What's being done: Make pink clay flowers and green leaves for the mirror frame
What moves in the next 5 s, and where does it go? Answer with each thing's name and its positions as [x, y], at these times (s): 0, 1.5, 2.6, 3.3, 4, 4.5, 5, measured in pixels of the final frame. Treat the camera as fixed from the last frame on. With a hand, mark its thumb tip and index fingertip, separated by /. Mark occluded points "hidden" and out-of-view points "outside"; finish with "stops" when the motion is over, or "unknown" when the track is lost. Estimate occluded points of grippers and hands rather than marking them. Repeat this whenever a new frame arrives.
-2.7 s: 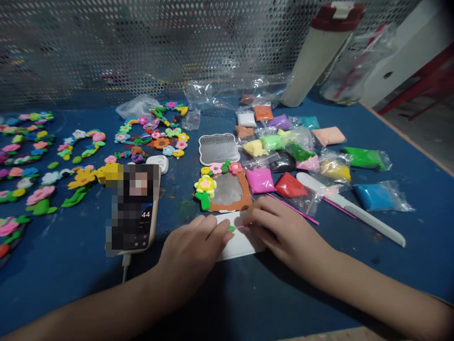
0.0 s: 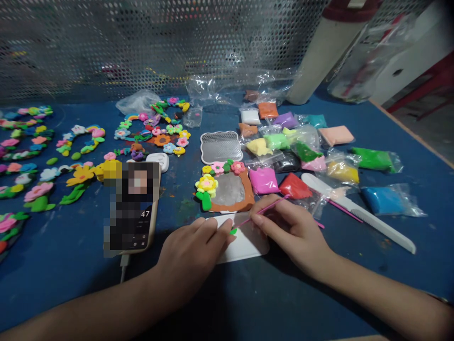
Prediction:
pink plastic sculpting tool: [260, 211] [265, 225] [266, 225] [265, 220] [263, 226] [266, 223] [268, 246]
right hand: [254, 216]/[254, 224] [258, 230]/[247, 229] [259, 228]/[250, 233] [260, 224]/[254, 231] [258, 231]/[249, 233] [261, 229]/[251, 230] [276, 252]/[255, 243]

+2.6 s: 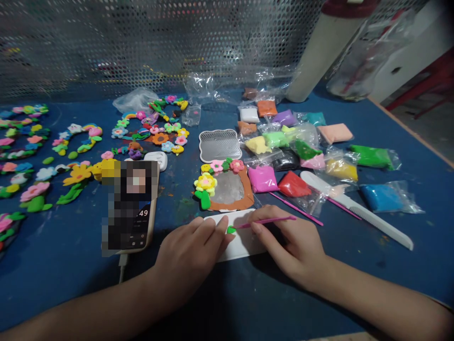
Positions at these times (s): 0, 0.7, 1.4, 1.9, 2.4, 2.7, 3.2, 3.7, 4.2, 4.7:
pink plastic sculpting tool: [265, 223] [264, 218] [262, 224] [264, 221] [267, 244] [270, 234] stops
small green clay leaf: [231, 230] [231, 230] [231, 230] [231, 230] [234, 228] [234, 228] [234, 218] [234, 206] [233, 162] [233, 160]
left hand: [229, 237]/[228, 221] [228, 236]/[229, 223] [229, 237]/[228, 230] [229, 236]/[230, 227] [230, 236]/[233, 223] [228, 244]/[235, 228] [226, 259]/[234, 234] [238, 213]/[224, 207] [223, 169]/[219, 173] [221, 168]/[220, 173]
right hand: [257, 226]/[249, 231] [259, 222]/[253, 229] [257, 229]/[247, 232] [260, 227]/[250, 228] [275, 250]/[254, 241] [276, 234]/[256, 228] [237, 224]/[236, 236] [240, 208]/[239, 212] [252, 163]/[244, 168] [244, 165]/[238, 169]

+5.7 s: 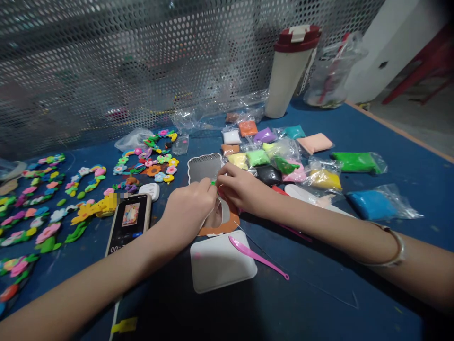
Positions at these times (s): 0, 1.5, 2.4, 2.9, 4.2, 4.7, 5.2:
left hand: [207, 196]/[206, 202] [209, 186]/[205, 189] [193, 200]/[185, 205] [193, 209]/[183, 215] [186, 208]/[182, 209] [174, 223]/[180, 220] [204, 286]/[205, 300]
right hand: [224, 190]/[220, 194] [223, 188]/[219, 192] [224, 190]/[221, 197] [221, 191]/[218, 195] [227, 171]/[216, 177] [246, 186]/[237, 183] [235, 211]/[233, 199]

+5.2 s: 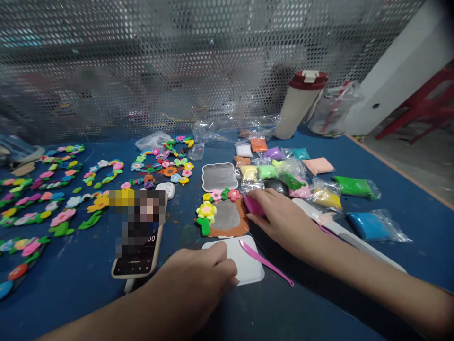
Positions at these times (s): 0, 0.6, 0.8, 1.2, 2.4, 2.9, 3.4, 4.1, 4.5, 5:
small green clay piece: hidden hidden hidden hidden [242, 241] [240, 255] [242, 253] [251, 240] [246, 256] [251, 244]
left hand: [223, 276]/[223, 290] [214, 266]/[219, 268] [214, 256]/[219, 252] [234, 253]/[225, 265] [237, 245]/[238, 251] [239, 255]/[240, 270] [235, 249]/[232, 258] [238, 251]/[237, 260] [240, 257]/[242, 268] [233, 247]/[230, 261]
right hand: [251, 215]/[249, 204] [246, 194]/[234, 186] [244, 191]/[232, 183] [246, 228]/[232, 218] [248, 241]/[240, 237] [244, 259]/[230, 247] [243, 256]/[242, 258] [250, 242]/[240, 238] [241, 262]/[240, 255] [249, 243]/[247, 248]

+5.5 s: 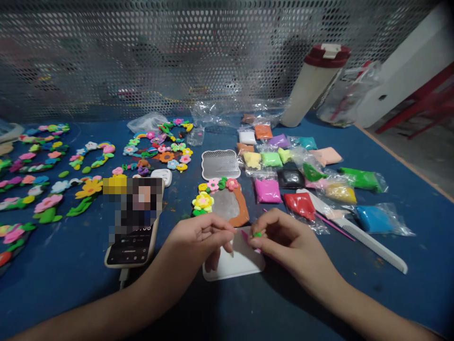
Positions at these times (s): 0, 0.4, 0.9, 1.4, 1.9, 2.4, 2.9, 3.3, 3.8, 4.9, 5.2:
small green clay piece: [258, 234] [256, 229] [258, 231] [255, 237] [250, 235] [233, 245] [242, 246] [252, 247] [251, 251] [249, 250] [248, 248]
left hand: [232, 233]/[235, 239] [234, 233]/[242, 241] [237, 241]/[232, 242] [237, 241]/[235, 244] [235, 243]/[235, 242] [231, 241]/[235, 243] [234, 274]/[251, 266] [238, 245]/[247, 236] [241, 249]/[250, 255] [241, 240]/[240, 235] [243, 240]/[248, 243]
right hand: [251, 239]/[254, 236] [252, 233]/[250, 236] [252, 233]/[254, 232] [248, 239]/[250, 241] [246, 240]/[242, 241] [241, 259]/[231, 249] [246, 278]/[240, 265] [250, 254]/[245, 247] [259, 255]/[245, 246] [251, 253]/[243, 252] [249, 250]/[243, 247]

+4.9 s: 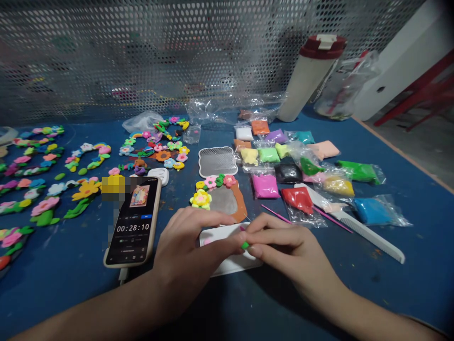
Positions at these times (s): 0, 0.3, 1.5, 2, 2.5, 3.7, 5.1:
pink plastic sculpting tool: [257, 244] [257, 244] [257, 244] [257, 244] [257, 244] [245, 246] [244, 243]
small green clay piece: [245, 245] [244, 244] [255, 228] [238, 244] [233, 245] stops
left hand: [237, 236]/[236, 231] [238, 235]/[243, 238] [233, 255]/[236, 247] [220, 253]/[226, 256] [215, 254]/[223, 256] [234, 248]/[220, 245] [231, 247]/[219, 244]
right hand: [247, 249]/[239, 248] [245, 246]/[238, 242] [253, 232]/[248, 231] [248, 237]/[244, 248] [260, 236]/[259, 238] [250, 249]/[252, 257] [250, 246]/[254, 257]

